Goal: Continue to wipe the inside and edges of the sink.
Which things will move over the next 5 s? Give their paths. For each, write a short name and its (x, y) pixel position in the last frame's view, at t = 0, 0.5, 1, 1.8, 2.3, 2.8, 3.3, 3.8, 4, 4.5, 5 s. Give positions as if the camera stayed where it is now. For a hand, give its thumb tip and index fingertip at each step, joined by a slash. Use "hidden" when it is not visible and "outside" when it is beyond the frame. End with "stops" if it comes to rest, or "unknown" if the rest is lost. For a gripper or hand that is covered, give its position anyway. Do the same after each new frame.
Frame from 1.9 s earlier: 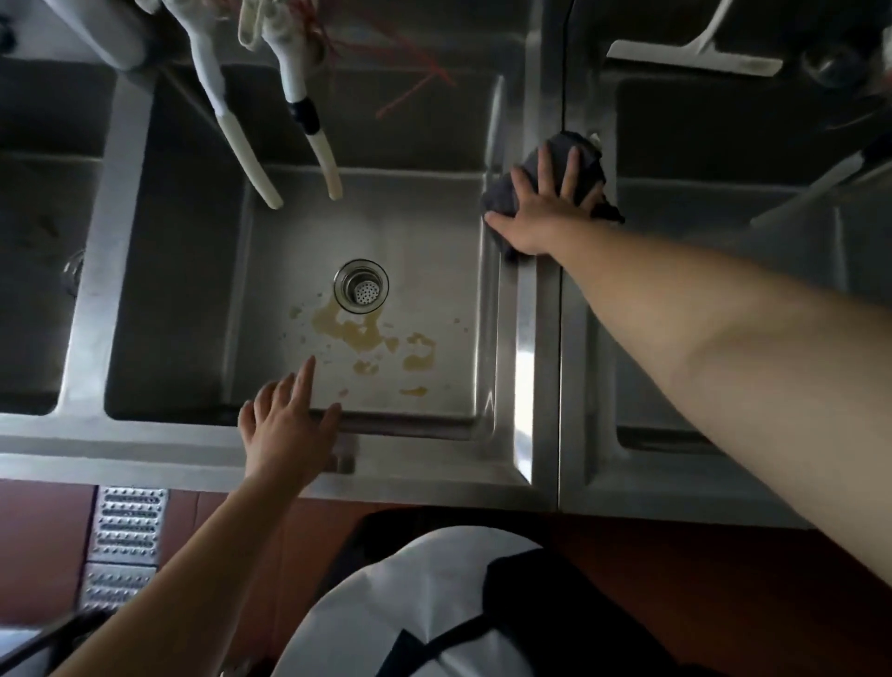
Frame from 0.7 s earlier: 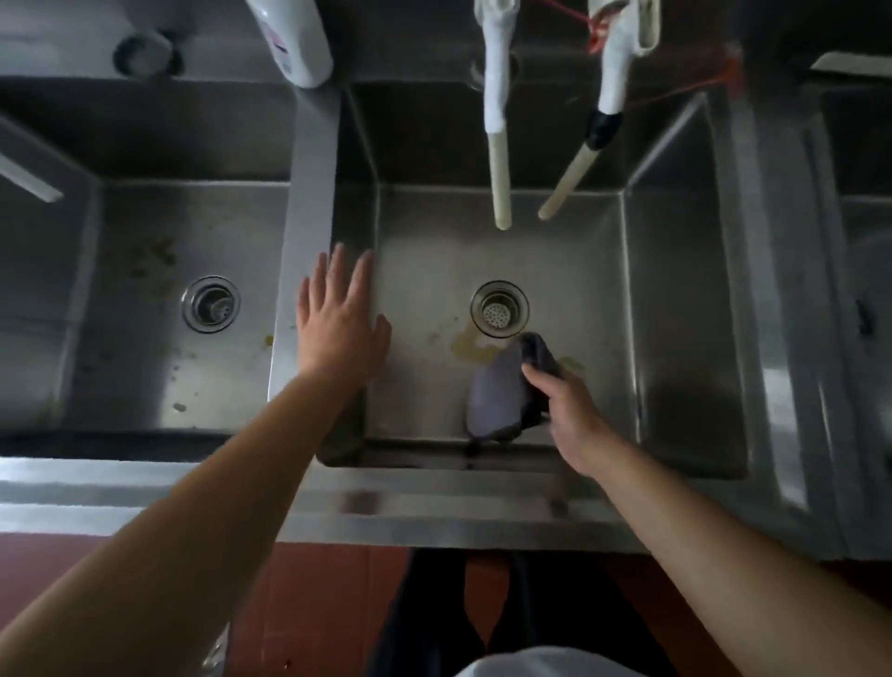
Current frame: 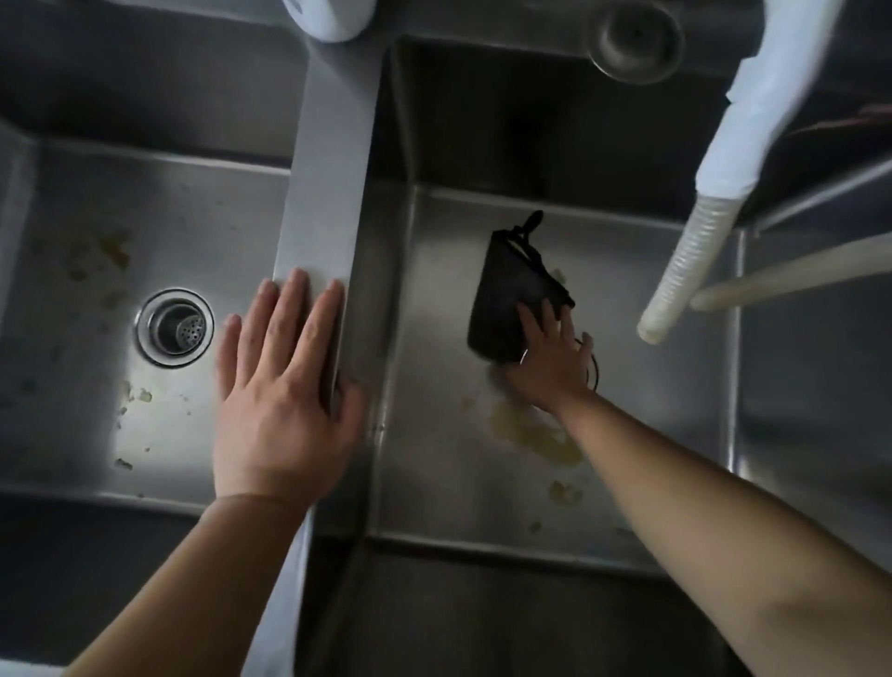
dark gray rag: (513, 293) (473, 213) (436, 220) (444, 228) (409, 389) (430, 508) (417, 473) (467, 303) (438, 405) (442, 354) (358, 465)
left hand: (349, 378)/(326, 283) (341, 380)/(325, 284) (343, 383)/(330, 287) (341, 378)/(328, 284) (346, 382)/(325, 287) (362, 628)/(296, 571) (366, 649)/(291, 569) (360, 648)/(288, 566) (364, 646)/(290, 566) (360, 646)/(290, 563) (364, 659)/(296, 560)
right hand: (500, 358)/(523, 303) (454, 253)/(475, 207) (419, 268)/(425, 223) (411, 274)/(423, 206) (396, 455)/(390, 388) (496, 553)/(433, 544) (426, 529)/(397, 504) (432, 355)/(436, 310) (449, 462)/(414, 425) (447, 331)/(439, 302) (338, 434)/(304, 453)

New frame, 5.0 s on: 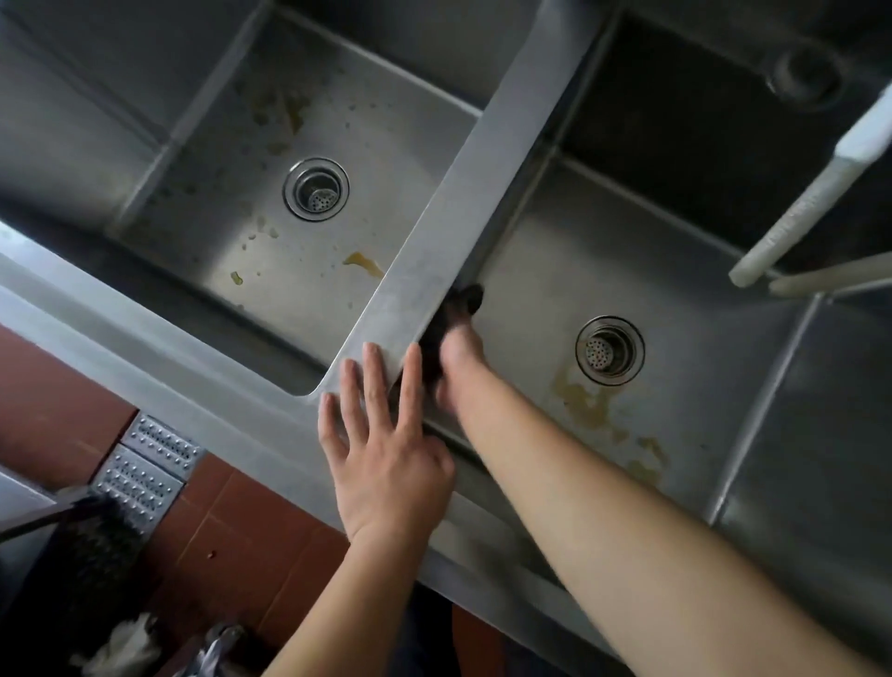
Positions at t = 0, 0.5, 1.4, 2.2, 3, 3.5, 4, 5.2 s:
dark gray rag: (446, 328) (561, 283) (557, 345) (625, 312) (609, 442) (640, 402) (581, 464) (654, 475)
left hand: (421, 443)/(402, 351) (431, 447)/(404, 354) (542, 377)/(530, 332) (616, 342)/(630, 299) (578, 452)/(610, 434) (610, 418)/(635, 392) (536, 470)/(572, 473) (608, 506)/(651, 486)
right hand: (445, 294)/(406, 304) (542, 305)/(556, 282) (647, 484)/(680, 446) (629, 440)/(677, 412) (668, 469)/(672, 416) (673, 466)/(692, 415) (708, 582)/(699, 547) (751, 633)/(780, 611)

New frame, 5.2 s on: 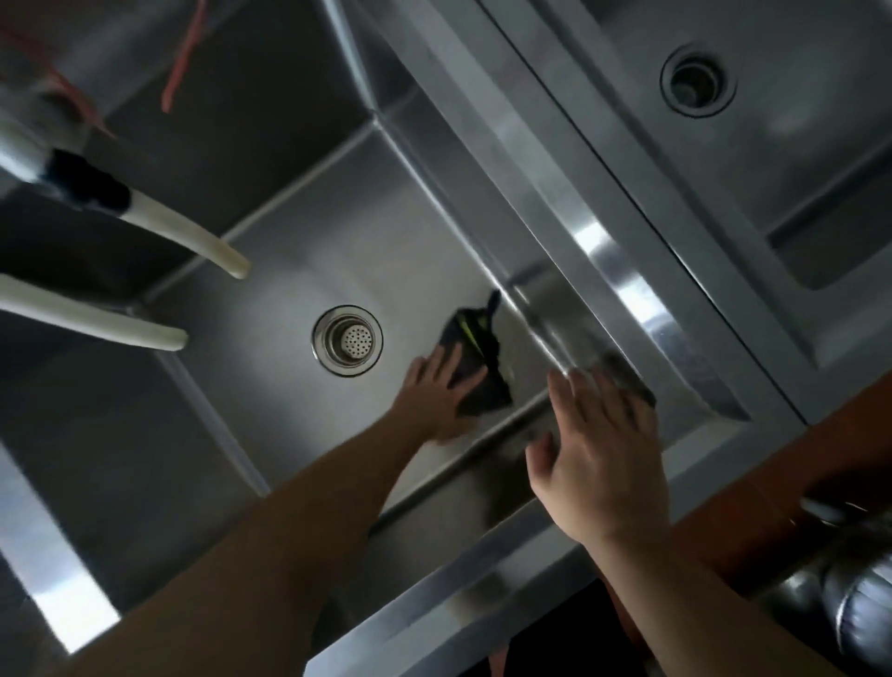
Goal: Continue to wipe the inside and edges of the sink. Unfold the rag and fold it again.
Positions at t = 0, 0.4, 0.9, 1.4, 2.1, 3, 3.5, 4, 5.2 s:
dark gray rag: (471, 360) (474, 385) (453, 388) (541, 403) (693, 454) (809, 425) (810, 298) (775, 371) (737, 381)
left hand: (475, 420)/(481, 366) (465, 436)/(465, 372) (444, 399)/(447, 386) (504, 442)/(506, 447) (561, 525)/(588, 501) (640, 442)/(692, 392) (716, 450)/(740, 394) (661, 421)/(687, 396) (695, 443)/(698, 398)
right hand: (551, 440)/(564, 383) (547, 441)/(560, 376) (543, 448)/(546, 386) (601, 418)/(558, 360) (797, 346)/(702, 371) outside outside (889, 296)/(842, 278) (827, 400)/(788, 356)

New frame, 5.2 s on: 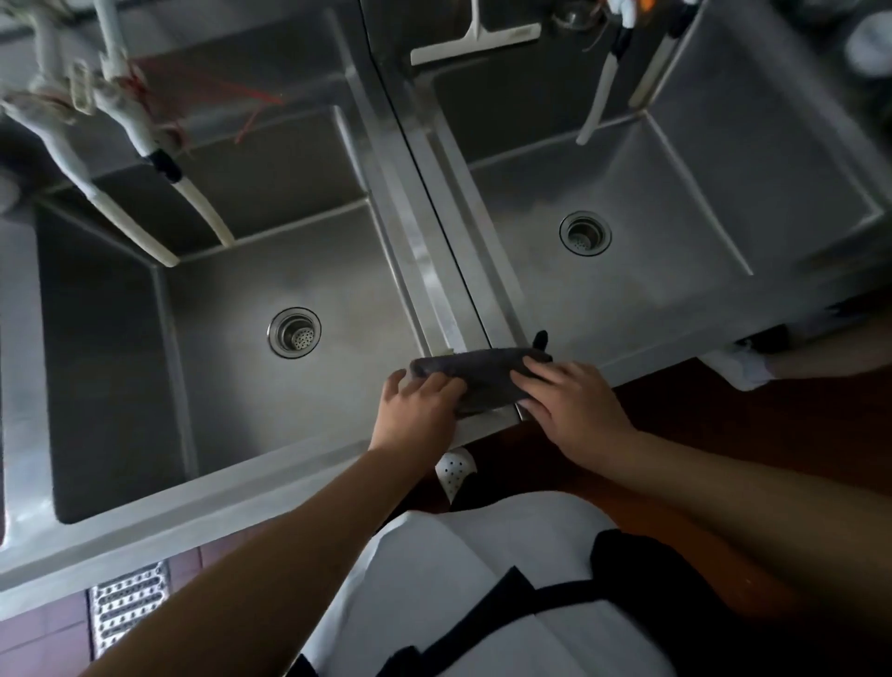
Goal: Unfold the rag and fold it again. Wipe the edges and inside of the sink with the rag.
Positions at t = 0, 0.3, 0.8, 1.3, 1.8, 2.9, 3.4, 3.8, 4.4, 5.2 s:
dark gray rag: (481, 377) (483, 406) (354, 353) (293, 309) (317, 269) (342, 229) (377, 340) (414, 405) (278, 422) (260, 398)
left hand: (446, 408)/(460, 385) (423, 413)/(455, 379) (351, 361)/(347, 353) (289, 326)/(289, 308) (350, 285)/(330, 261) (375, 233)/(360, 213) (400, 354)/(407, 332) (415, 415)/(424, 413) (275, 417)/(295, 410) (259, 405)/(269, 388)
right hand: (525, 399)/(517, 372) (494, 378)/(505, 389) (328, 293)/(333, 302) (396, 256)/(404, 214) (395, 262)/(406, 218) (402, 268)/(407, 219) (395, 267)/(404, 217) (421, 369)/(450, 326) (335, 413)/(351, 378) (284, 404)/(255, 381)

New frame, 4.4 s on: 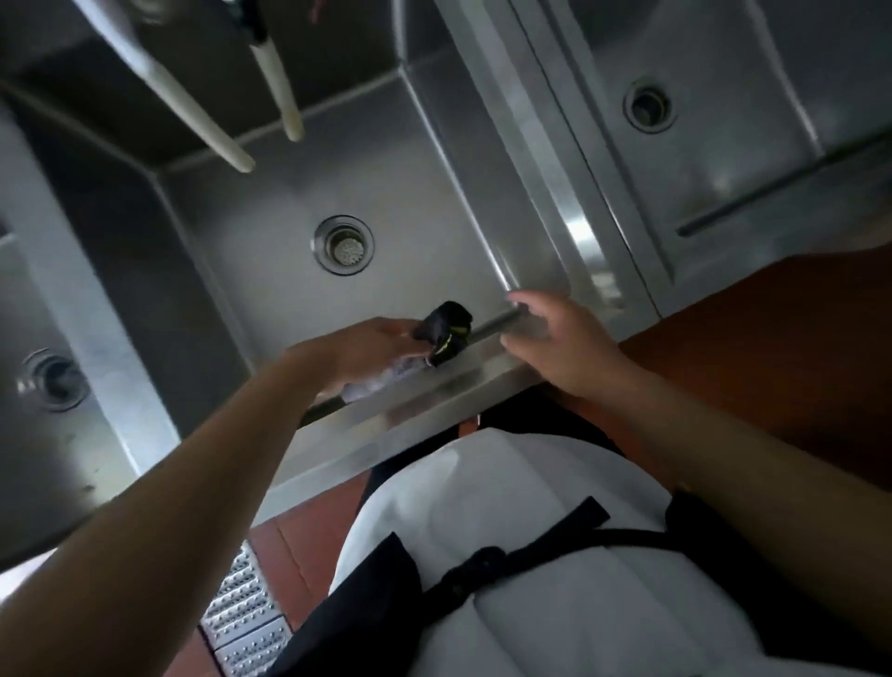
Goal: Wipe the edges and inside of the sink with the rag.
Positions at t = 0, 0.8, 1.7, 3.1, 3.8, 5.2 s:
dark gray rag: (425, 346) (415, 324) (329, 411) (127, 496) (120, 387) outside
left hand: (424, 342)/(437, 332) (427, 331)/(432, 312) (221, 467)/(168, 471) outside outside outside
right hand: (502, 332)/(501, 293) (438, 328)/(394, 305) (303, 413)/(315, 412) (74, 439)/(96, 444) (100, 454)/(94, 399) outside

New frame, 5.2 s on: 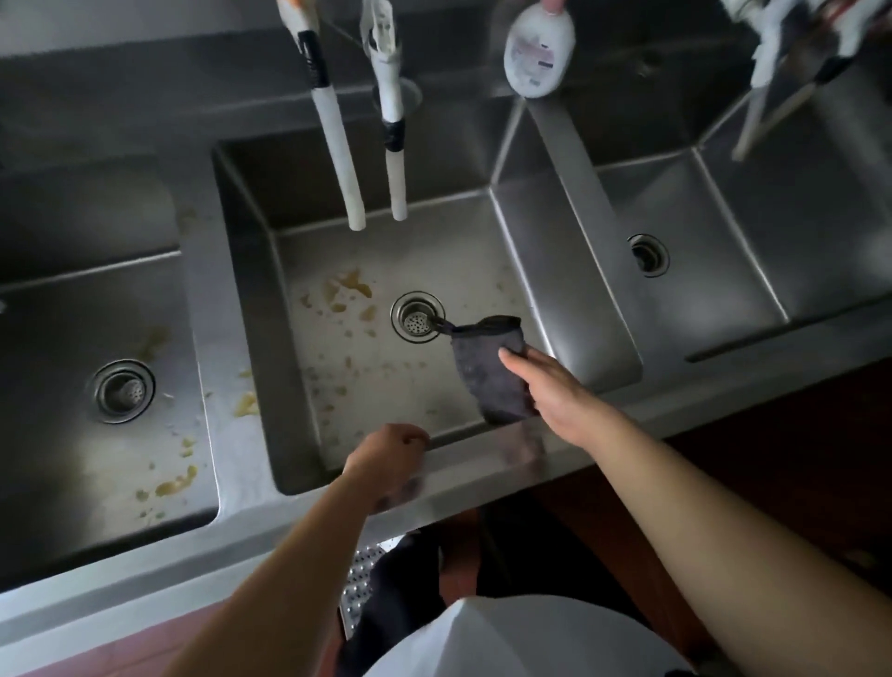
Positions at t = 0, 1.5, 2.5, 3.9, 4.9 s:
dark gray rag: (492, 368) (461, 241) (464, 216) (466, 216) (444, 386)
left hand: (417, 445)/(432, 443) (497, 248)/(484, 227) (496, 234)/(486, 211) (498, 229)/(485, 208) (434, 422)/(460, 415)
right hand: (497, 353)/(486, 347) (560, 212)/(563, 171) (564, 213)/(561, 173) (566, 213)/(563, 173) (496, 388)/(504, 377)

